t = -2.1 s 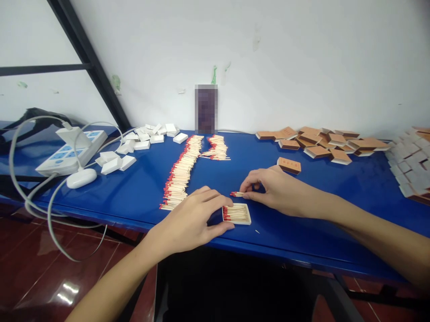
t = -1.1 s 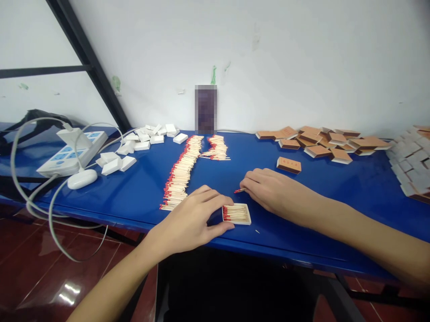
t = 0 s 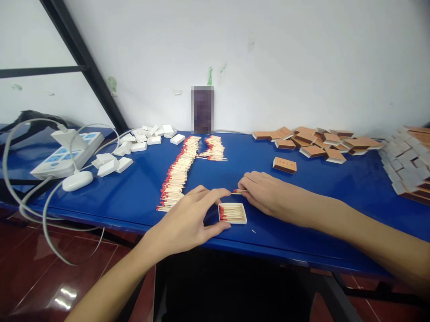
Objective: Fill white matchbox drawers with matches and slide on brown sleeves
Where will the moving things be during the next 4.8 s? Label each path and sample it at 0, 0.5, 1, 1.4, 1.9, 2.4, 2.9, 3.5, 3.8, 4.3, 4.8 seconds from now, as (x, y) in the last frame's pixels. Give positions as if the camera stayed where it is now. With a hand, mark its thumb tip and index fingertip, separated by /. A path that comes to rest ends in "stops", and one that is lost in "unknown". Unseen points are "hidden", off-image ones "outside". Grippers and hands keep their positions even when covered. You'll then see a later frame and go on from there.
white matchbox drawer with matches: (232, 213) (232, 214) (231, 215) (231, 214) (230, 210) (230, 210) (230, 210) (230, 210) (230, 207) (223, 201) (226, 206)
small bunch of red-tipped matches: (237, 192) (233, 207) (230, 209) hidden hidden hidden hidden hidden hidden hidden hidden
brown matchbox sleeve: (285, 165) (285, 165) (285, 165) (285, 165) (285, 165) (285, 165) (285, 165) (285, 165) (276, 172) (263, 180) (246, 203)
left hand: (228, 224)/(231, 196) (228, 226)/(229, 200) (229, 227)/(229, 205) (230, 226)/(226, 211) (226, 217)/(221, 215) (226, 218)/(226, 206) (226, 218)/(226, 212) (226, 218)/(224, 210) (226, 217)/(229, 198) (221, 209)/(223, 191) (224, 216)/(227, 197)
right hand: (245, 194)/(248, 200) (239, 209)/(242, 215) (232, 210)/(234, 216) (236, 210)/(233, 212) (234, 213)/(233, 214) (234, 204)/(235, 208) (230, 204)/(232, 205) (246, 183)/(242, 180) (275, 169)/(272, 166) (263, 189)/(253, 180) (244, 214)/(237, 199)

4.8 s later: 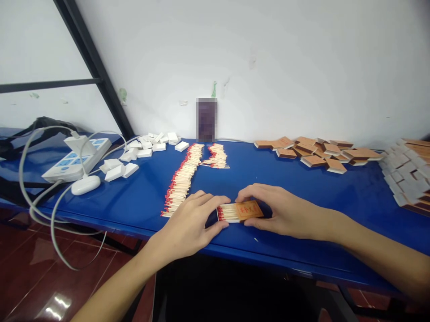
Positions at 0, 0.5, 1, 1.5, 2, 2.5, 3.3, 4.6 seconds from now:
white matchbox drawer with matches: (230, 213) (225, 227) hidden hidden hidden hidden hidden hidden
brown matchbox sleeve: (249, 210) (237, 229) (251, 230) outside outside (424, 218) stops
empty white matchbox drawer: (181, 146) (181, 146) (181, 146) (181, 146) (181, 146) (181, 143) (232, 200) (252, 227)
brown matchbox sleeve: (335, 166) (335, 166) (335, 166) (335, 166) (335, 166) (332, 166) (326, 179) (326, 179)
left hand: (228, 223)/(231, 204) (237, 252)/(221, 227) (233, 250)/(215, 233) (228, 231)/(216, 231) (229, 230)/(220, 236) (183, 141)/(182, 136) (221, 205)/(221, 205) (243, 237)/(244, 236)
right hand: (247, 221)/(240, 207) (242, 241)/(232, 231) (263, 240)/(250, 234) outside (407, 209)/(390, 202) (318, 168)/(319, 162) (242, 171)/(236, 163) (205, 166)/(209, 166)

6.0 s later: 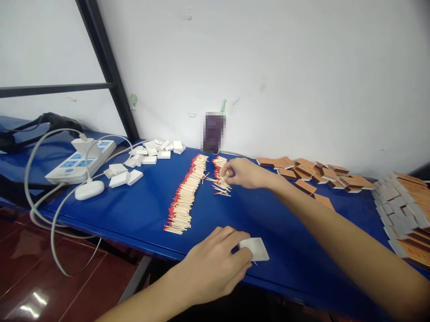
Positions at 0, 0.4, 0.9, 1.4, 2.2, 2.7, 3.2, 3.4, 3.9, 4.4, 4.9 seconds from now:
right hand: (227, 181)/(222, 179) (228, 181)/(228, 184) (218, 180)/(216, 181) (213, 179)/(217, 185) (209, 178)/(212, 180) (205, 182)/(209, 183) (203, 181)/(207, 182) (206, 181)/(207, 180) (208, 183)/(204, 185) (210, 182)/(206, 186) (207, 178)/(212, 180)

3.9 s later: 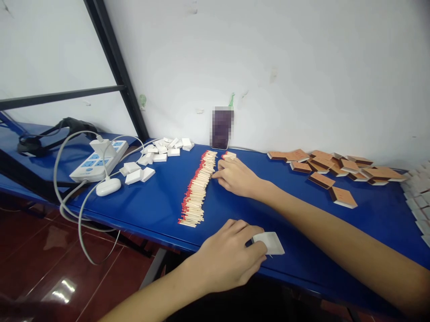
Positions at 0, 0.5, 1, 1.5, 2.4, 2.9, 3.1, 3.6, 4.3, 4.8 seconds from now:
empty white matchbox drawer: (269, 243) (269, 243) (269, 243) (269, 243) (267, 243) (251, 239) (247, 233) stops
left hand: (264, 257)/(260, 252) (264, 257)/(260, 252) (264, 257)/(260, 253) (264, 257)/(260, 253) (262, 255)/(263, 247) (245, 248)/(250, 239) (241, 243)/(247, 234) (238, 242)/(248, 234) stops
right hand: (219, 177)/(214, 180) (221, 177)/(216, 181) (217, 173)/(222, 175) (218, 176)/(222, 174) (236, 188)/(238, 189) (240, 188)/(239, 187) (238, 189)/(239, 187) (237, 189)/(237, 190) (234, 192)/(229, 193) (235, 192)/(235, 195)

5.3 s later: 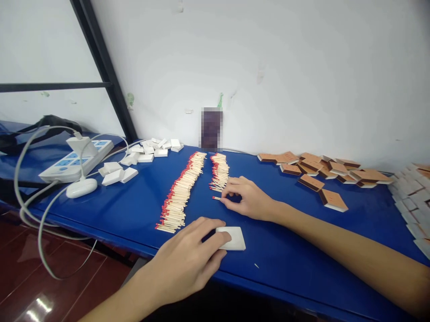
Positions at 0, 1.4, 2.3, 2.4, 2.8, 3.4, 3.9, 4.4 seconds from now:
red-tipped match: hidden hidden (218, 188) (218, 188) (220, 190) (221, 190) (222, 194) (222, 196)
right hand: (222, 198)/(224, 202) (226, 192)/(221, 195) (227, 190)/(220, 191) (226, 190)/(219, 191) (226, 191)/(225, 195) (227, 189)/(222, 192) (230, 192)/(224, 195) (228, 192)/(226, 196)

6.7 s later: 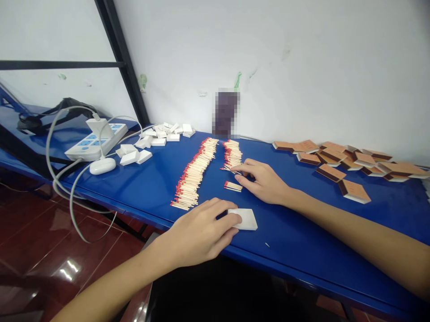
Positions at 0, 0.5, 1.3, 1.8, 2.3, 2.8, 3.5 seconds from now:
red-tipped match: (228, 169) (227, 169) (231, 179) (233, 180) (234, 183) hidden hidden
right hand: (237, 174)/(230, 171) (232, 170)/(230, 173) (236, 181)/(241, 185) (235, 179)/(240, 184) (236, 180)/(239, 184) (232, 169)/(235, 172) (241, 173)/(245, 177)

